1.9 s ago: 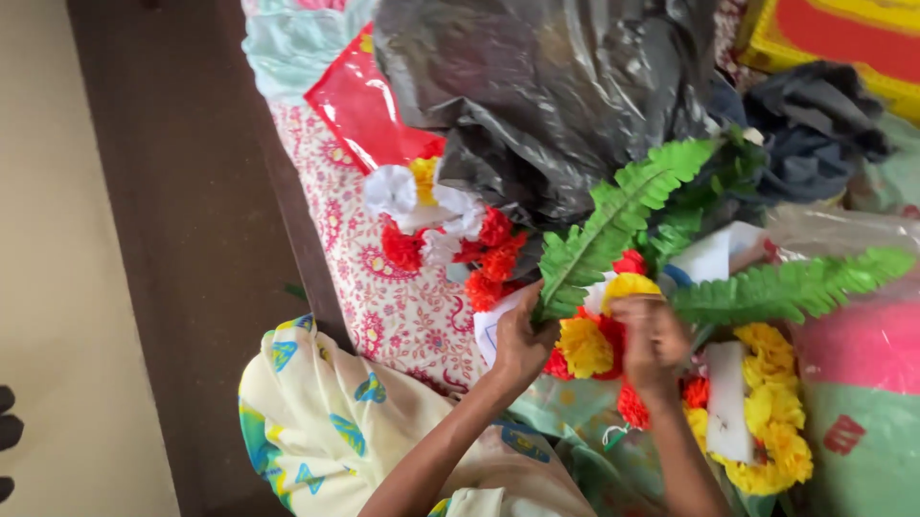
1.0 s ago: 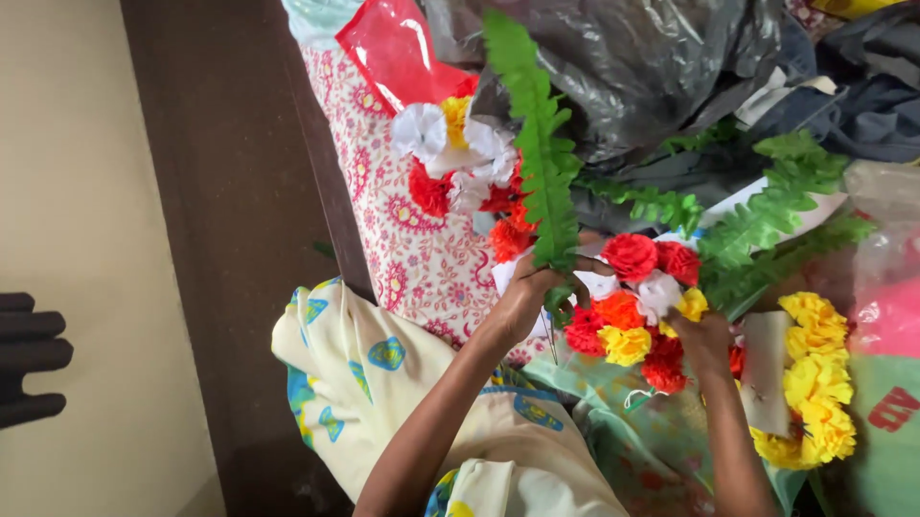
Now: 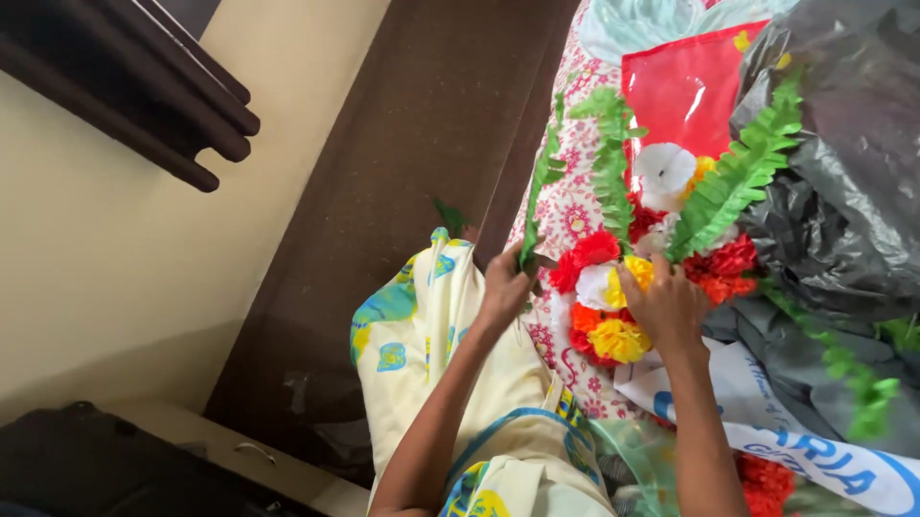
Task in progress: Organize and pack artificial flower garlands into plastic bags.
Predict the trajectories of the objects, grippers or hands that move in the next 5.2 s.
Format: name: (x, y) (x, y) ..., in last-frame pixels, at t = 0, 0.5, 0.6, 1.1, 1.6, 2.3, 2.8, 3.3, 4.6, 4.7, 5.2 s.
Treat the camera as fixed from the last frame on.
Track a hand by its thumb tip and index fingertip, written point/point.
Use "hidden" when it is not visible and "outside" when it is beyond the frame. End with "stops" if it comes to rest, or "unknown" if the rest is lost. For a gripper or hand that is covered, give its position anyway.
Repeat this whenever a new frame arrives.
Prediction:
green artificial fern frond: (543, 180) (599, 186) (563, 181) (638, 162) (635, 174) (660, 207) (782, 174) (806, 207) (820, 272) (839, 281) (830, 319)
multicolored flower arrangement with ferns on foam base: (621, 287) (617, 290) (617, 290) (617, 290) (617, 290) (617, 290) (616, 300) (629, 312) (635, 309) (634, 308) (625, 314)
yellow artificial flower: (631, 277) (627, 280) (627, 280) (627, 280) (627, 280) (627, 280) (627, 280) (642, 324) (654, 311) (653, 307) (647, 314)
left hand: (538, 260)/(545, 238) (594, 278)/(607, 255) (589, 271)/(606, 250) (622, 266)/(647, 255) (612, 277)/(620, 276) (598, 270)/(612, 267) (604, 274)/(580, 228) (627, 319)/(610, 268) (601, 309)/(597, 282) (597, 310)/(593, 283) (591, 313)/(584, 292)
right hand: (624, 273)/(654, 265) (614, 318)/(610, 305) (588, 327)/(583, 314) (592, 316)/(592, 313) (600, 306)/(600, 308) (597, 319)/(595, 310) (685, 247)/(682, 253) (657, 281)/(657, 285) (665, 310)/(673, 302) (670, 303)/(674, 302) (663, 312)/(665, 301)

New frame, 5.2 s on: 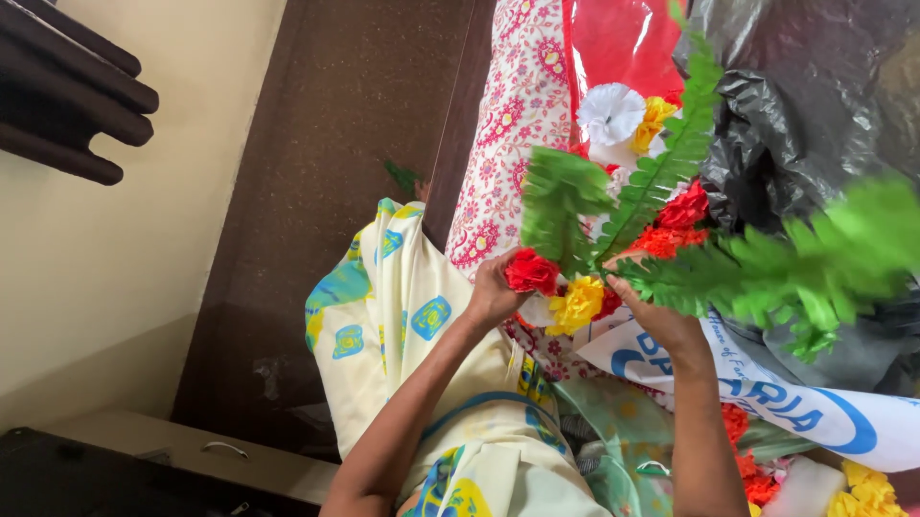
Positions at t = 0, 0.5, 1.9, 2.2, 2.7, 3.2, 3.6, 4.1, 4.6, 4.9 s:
green artificial fern frond: (776, 273) (769, 303) (756, 216) (755, 213) (743, 180) (751, 201) (738, 216) (762, 213) (765, 196) (751, 184)
left hand: (545, 284)/(538, 262) (551, 270)/(556, 256) (562, 276)/(560, 271) (562, 275)/(561, 267) (562, 278)/(561, 271) (560, 297)/(552, 273) (551, 300)/(538, 276) (552, 302)/(537, 277) (556, 299)/(543, 278) (561, 298)/(550, 272)

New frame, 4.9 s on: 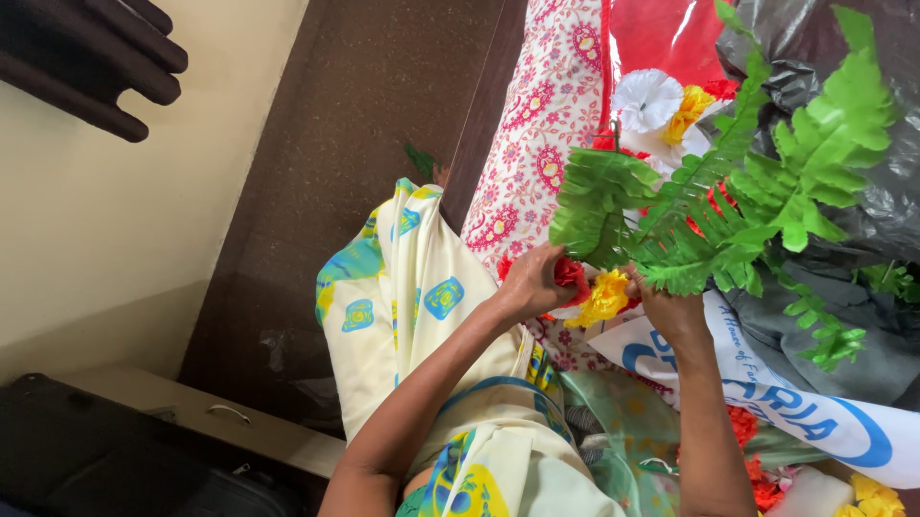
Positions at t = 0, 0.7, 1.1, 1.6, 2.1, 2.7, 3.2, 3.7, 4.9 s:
green artificial fern frond: (783, 194) (789, 233) (760, 163) (735, 149) (701, 132) (769, 219) (763, 251) (743, 264) (751, 298)
multicolored flower arrangement with ferns on foam base: (588, 281) (588, 275) (578, 277) (577, 262) (578, 255) (578, 250) (579, 251) (581, 255) (587, 264)
yellow artificial flower: (605, 294) (605, 284) (592, 292) (590, 279) (602, 261) (592, 270) (599, 261) (600, 268) (588, 282)
left hand: (577, 291)/(568, 265) (577, 269)/(558, 247) (568, 247)/(545, 201) (579, 262)/(581, 248) (571, 253)/(571, 245) (570, 261)/(576, 254) (578, 252)/(572, 216) (573, 260)/(570, 231) (564, 270)/(561, 230)
right hand: (630, 269)/(630, 272) (639, 256)/(647, 256) (623, 263)/(620, 270) (605, 255)/(604, 260) (615, 231)/(624, 228) (616, 269)/(601, 248) (631, 241)/(628, 232) (622, 239)/(612, 221) (607, 312)/(601, 293)

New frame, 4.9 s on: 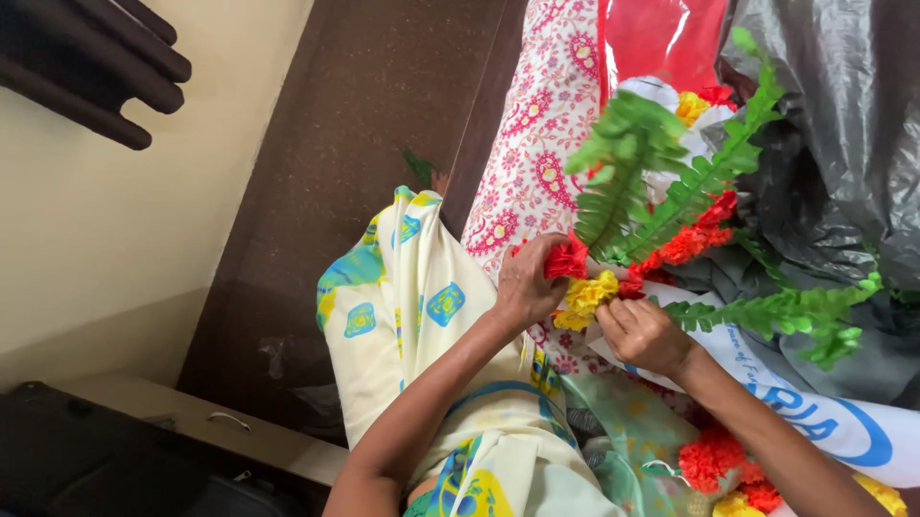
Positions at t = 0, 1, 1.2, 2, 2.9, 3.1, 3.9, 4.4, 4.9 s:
green artificial fern frond: (755, 312) (746, 306) (746, 306) (734, 297) (805, 178) (761, 160) (715, 184) (744, 160) (774, 244)
multicolored flower arrangement with ferns on foam base: (589, 276) (590, 271) (587, 274) (587, 277) (581, 270) (579, 264) (572, 260) stops
left hand: (567, 281)/(564, 242) (574, 295)/(557, 215) (572, 286)/(558, 225) (569, 280)/(558, 245) (557, 250)/(556, 204) (572, 251)/(569, 211) (553, 259)/(568, 256) (565, 268)/(571, 274) (573, 271)/(576, 277)
right hand: (609, 324)/(604, 305) (631, 270)/(624, 269) (632, 262)/(620, 261) (593, 260)/(594, 252) (623, 252)/(625, 244) (590, 239)/(594, 235) (582, 275)/(583, 255) (599, 280)/(606, 268) (608, 269)/(607, 278)

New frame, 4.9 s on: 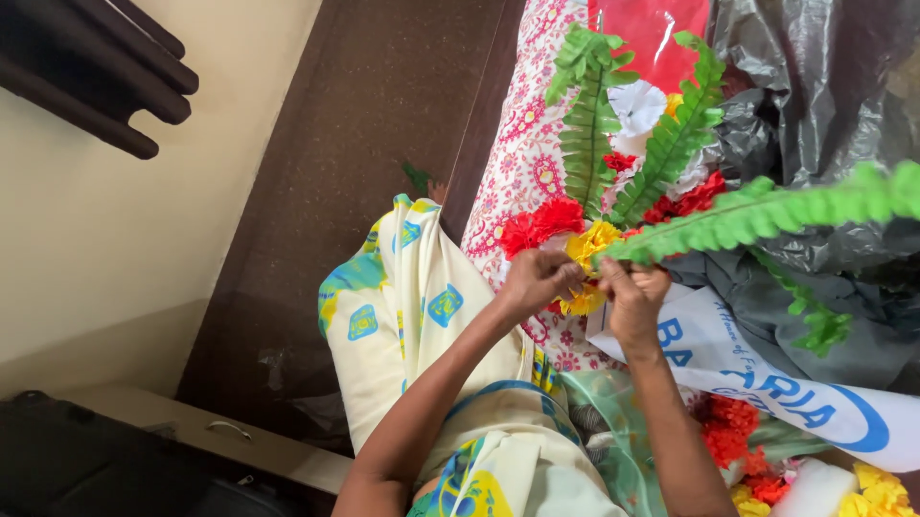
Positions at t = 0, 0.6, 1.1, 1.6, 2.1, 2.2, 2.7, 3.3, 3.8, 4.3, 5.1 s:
green artificial fern frond: (762, 215) (750, 163) (695, 166) (760, 161) (707, 185) (678, 169) (683, 200) stops
multicolored flower arrangement with ferns on foam base: (571, 254) (592, 251) (594, 253) (594, 259) (592, 249) (591, 250) (588, 254) (597, 256) (597, 258) (595, 254) (579, 244)
yellow artificial flower: (592, 246) (592, 246) (592, 246) (592, 246) (592, 246) (592, 246) (609, 232) (635, 229) (637, 247) (631, 238) (604, 212)
left hand: (573, 265)/(576, 270) (592, 258)/(576, 171) (592, 269)/(589, 177) (577, 259)/(582, 183) (571, 250)/(567, 195) (573, 252)/(567, 195) (568, 251)/(574, 200) (579, 251)/(585, 220) (581, 248)/(590, 217) (603, 270)/(611, 210) (578, 243)/(575, 215)
right hand: (607, 260)/(606, 270) (610, 282)/(614, 286) (604, 277)/(609, 286) (620, 263)/(626, 255) (660, 293)/(667, 292) (658, 291)/(674, 281) (616, 248)/(612, 222) (625, 242)/(628, 231) (621, 266)/(621, 247) (609, 270)/(616, 236) (595, 231)/(596, 210)

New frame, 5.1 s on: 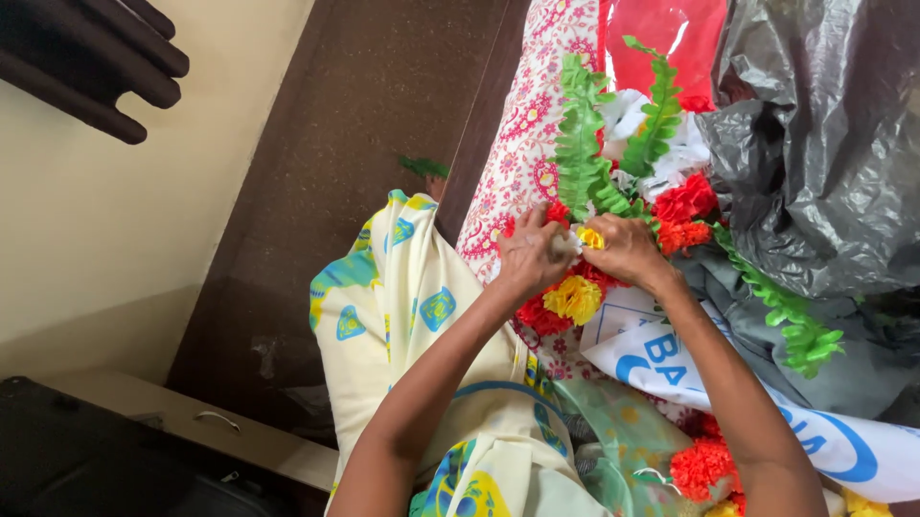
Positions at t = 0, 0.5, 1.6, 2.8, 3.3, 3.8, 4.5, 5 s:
green artificial fern frond: (615, 201) (615, 201) (615, 201) (697, 132) (772, 152) (775, 220) (742, 134) (676, 145)
yellow artificial flower: (591, 237) (589, 239) (707, 351) (704, 371) stops
left hand: (567, 260)/(565, 232) (555, 253)/(556, 237) (560, 251)/(563, 227) (617, 291)/(618, 261) (604, 278)/(602, 280) (580, 263)/(576, 267) (570, 242)/(572, 240) (566, 276)/(542, 189)
right hand: (585, 246)/(588, 225) (587, 243)/(590, 230) (686, 336)/(718, 324) (634, 266)/(634, 257) (625, 262)/(628, 261) (617, 276)/(619, 265) (595, 276)/(597, 287) (583, 291)/(583, 294)

